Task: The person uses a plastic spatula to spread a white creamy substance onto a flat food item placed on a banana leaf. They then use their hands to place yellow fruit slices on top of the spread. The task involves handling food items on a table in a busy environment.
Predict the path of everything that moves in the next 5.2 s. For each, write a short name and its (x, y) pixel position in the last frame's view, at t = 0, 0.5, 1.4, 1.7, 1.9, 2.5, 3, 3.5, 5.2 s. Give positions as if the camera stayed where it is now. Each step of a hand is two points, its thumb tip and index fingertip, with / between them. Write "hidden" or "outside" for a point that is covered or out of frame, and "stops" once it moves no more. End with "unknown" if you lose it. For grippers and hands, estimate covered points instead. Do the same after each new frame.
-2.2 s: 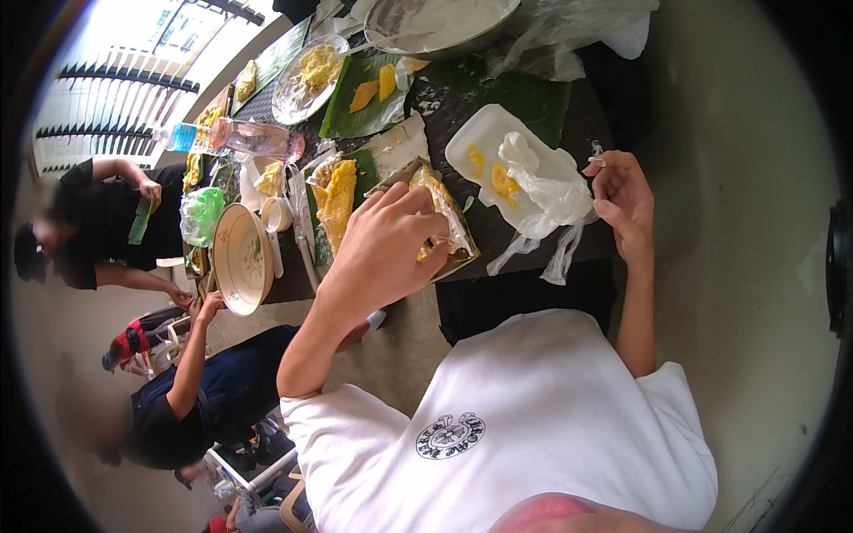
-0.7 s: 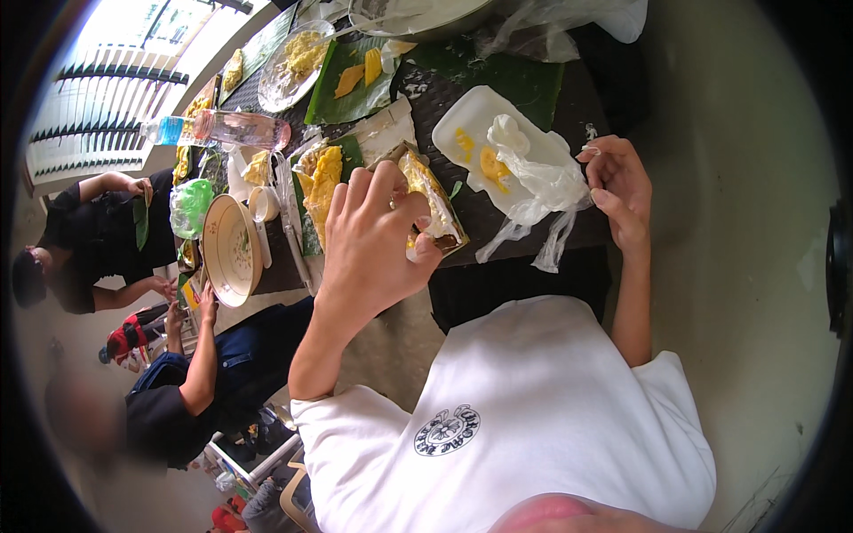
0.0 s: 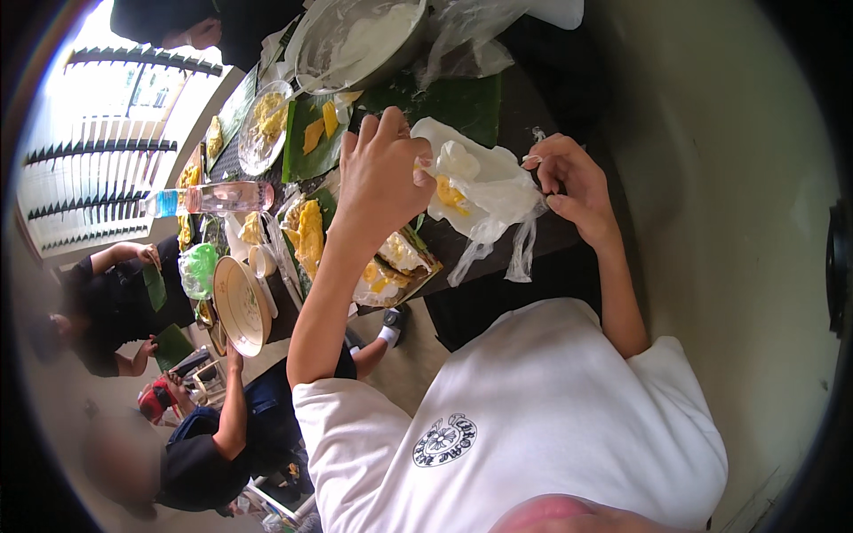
left hand: (418, 176)/(425, 159) (411, 175)/(412, 160) (364, 241)/(356, 227) (307, 257)/(295, 241) (306, 287)/(289, 275) (275, 251)/(270, 239) (276, 127)/(266, 113) (275, 127)/(273, 124) (394, 263)/(391, 242)
right hand: (555, 205)/(536, 157) (558, 208)/(536, 160) (572, 192)/(551, 140) (575, 189)/(559, 139) (578, 182)/(566, 134) (588, 161)/(572, 123) (557, 179)/(546, 143) (563, 178)/(546, 149) (553, 179)/(537, 145)

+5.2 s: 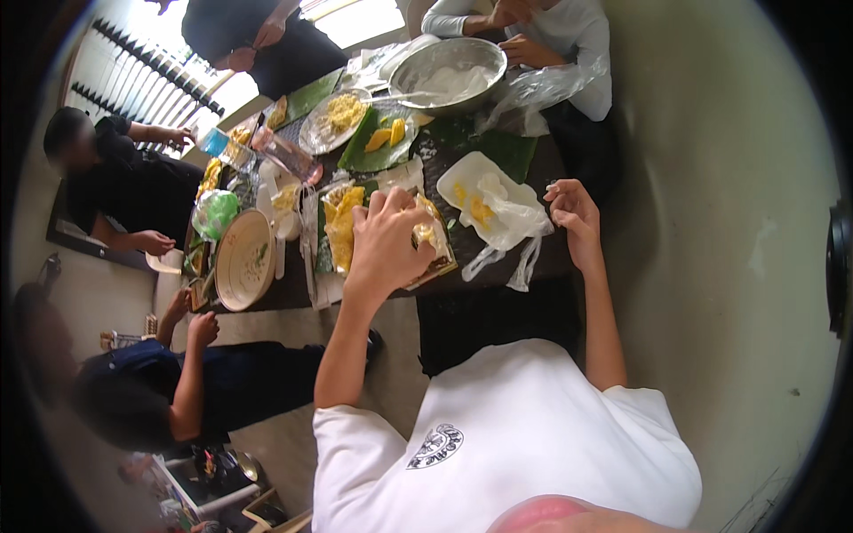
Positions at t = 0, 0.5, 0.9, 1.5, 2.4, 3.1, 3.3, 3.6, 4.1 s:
white plastic piping bag: (516, 217) (516, 217) (516, 217) (516, 217) (516, 217) (535, 204) (531, 205) (528, 209) (530, 215)
left hand: (425, 246)/(428, 229) (451, 215)/(458, 197) (428, 180)/(438, 157) (362, 208)/(347, 189) (337, 295)/(344, 281) (343, 288)/(344, 279) (348, 289)/(348, 281) (345, 290)/(342, 279) (438, 209)/(435, 188)
right hand: (560, 217)/(554, 191) (561, 223)/(552, 198) (553, 228)/(546, 206) (562, 215)/(554, 203) (521, 222)/(510, 195) (542, 207)/(542, 193) (538, 215)/(538, 196) (531, 222)/(531, 200) (534, 221)/(538, 205)

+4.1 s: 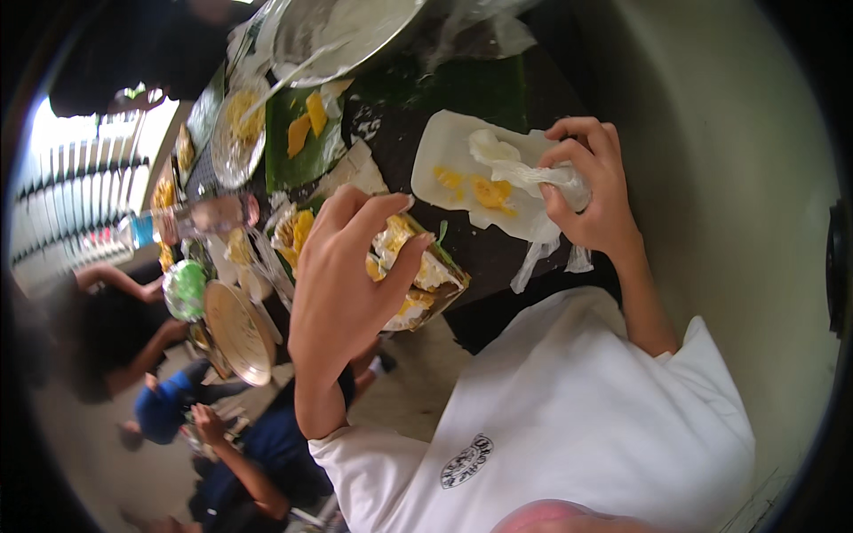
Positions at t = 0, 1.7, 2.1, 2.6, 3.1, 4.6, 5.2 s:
left hand: (416, 242)/(399, 209) (313, 114)/(298, 99) (318, 105)/(306, 102) (320, 129)/(306, 100) (324, 139)/(314, 109) (318, 159)/(311, 139) (310, 147)/(302, 139)
right hand: (553, 187)/(553, 166) (553, 179)/(554, 149) stops

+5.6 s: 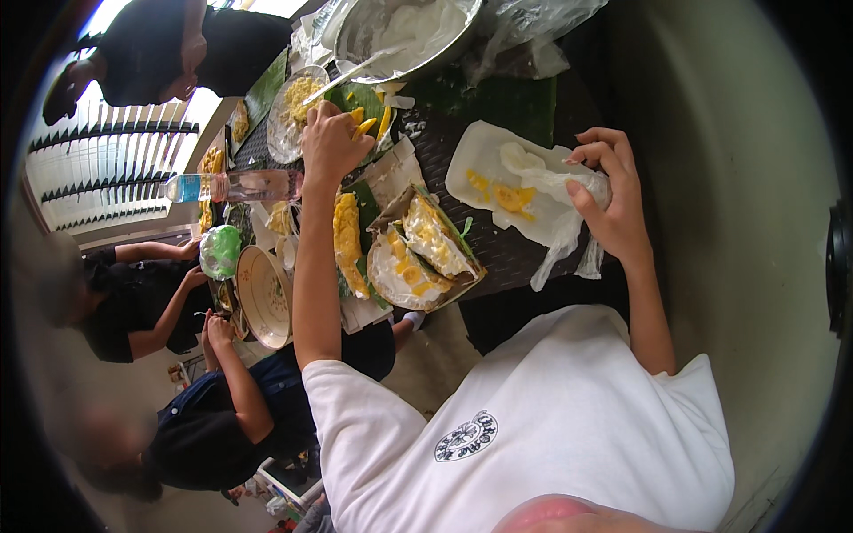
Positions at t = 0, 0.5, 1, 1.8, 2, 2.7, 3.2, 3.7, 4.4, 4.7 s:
yellow mango slice: (365, 128) (360, 134) (364, 128) (351, 137) (360, 157) (393, 205) (402, 208) (415, 208) stops
left hand: (362, 136)/(352, 129) (357, 141)/(349, 134) (354, 135)/(349, 130) (336, 135)/(332, 129) (344, 156)/(342, 147) (383, 207)/(389, 194) (393, 207)/(404, 197) (395, 197)/(402, 185) (372, 156)/(371, 127) (375, 161)/(371, 138)

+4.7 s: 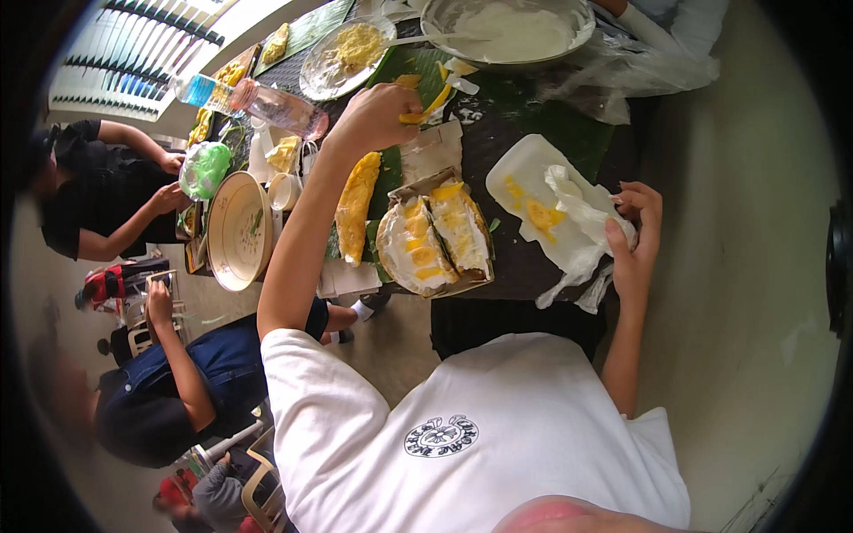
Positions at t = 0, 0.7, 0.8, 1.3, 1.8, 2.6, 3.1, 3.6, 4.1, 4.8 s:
white plastic piping bag: (590, 217) (593, 217) (591, 216) (593, 222) (593, 218) (591, 218) (592, 218) (584, 259) stops
yellow mango slice: (412, 119) (417, 124) (412, 127) (416, 116) hidden hidden (454, 191) (479, 199) (437, 218) (446, 205)
left hand: (411, 131)/(414, 108) (416, 138)/(410, 120) (413, 140)/(405, 122) (407, 125)/(402, 115) (415, 109)/(402, 107) (433, 177)/(418, 178) (442, 185)/(427, 185) (462, 167)/(454, 172) (456, 179)/(457, 181) (448, 194)/(450, 185)
right hand: (609, 221)/(620, 198) (613, 224)/(629, 190) (612, 226)/(628, 189) (611, 228)/(626, 192) (612, 227)/(627, 191) (614, 226)/(630, 190) (614, 225)/(629, 189) (513, 210)/(515, 176) (487, 214)/(490, 190) (483, 198)/(483, 180)

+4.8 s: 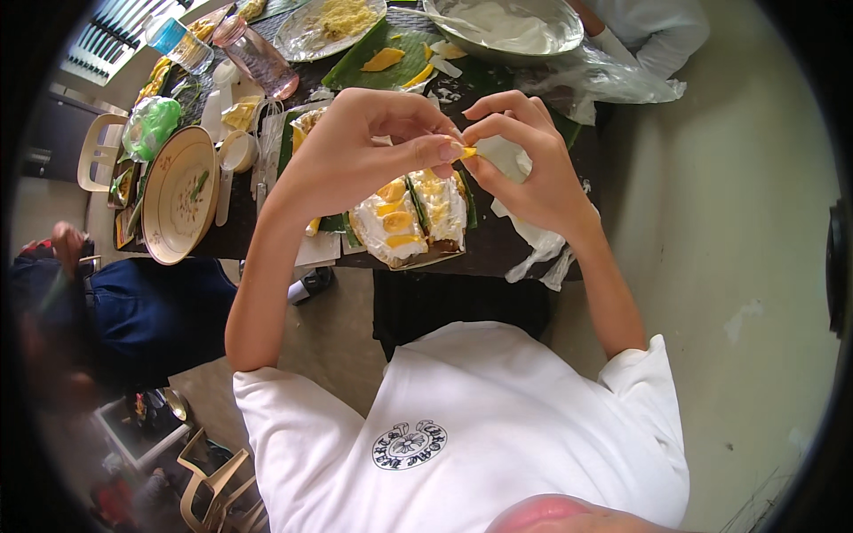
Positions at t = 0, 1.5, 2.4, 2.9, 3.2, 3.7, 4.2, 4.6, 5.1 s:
yellow mango slice: (465, 152) (449, 160) (427, 176) (432, 180) stops
left hand: (453, 149)/(447, 145) (394, 159)/(404, 140) (398, 160)/(411, 143) (408, 171)/(417, 165) (409, 164)/(410, 161) (412, 161)/(414, 162) (366, 157)/(385, 146) (282, 230)/(283, 206) (362, 101)/(364, 86)
right hand: (471, 165)/(474, 147) (451, 159)/(463, 153) (448, 174)/(466, 166) (456, 170)/(464, 162) (459, 182)/(460, 162) (456, 175)/(459, 158) (512, 164)/(503, 149) (605, 208)/(605, 179) (616, 216)/(611, 197)

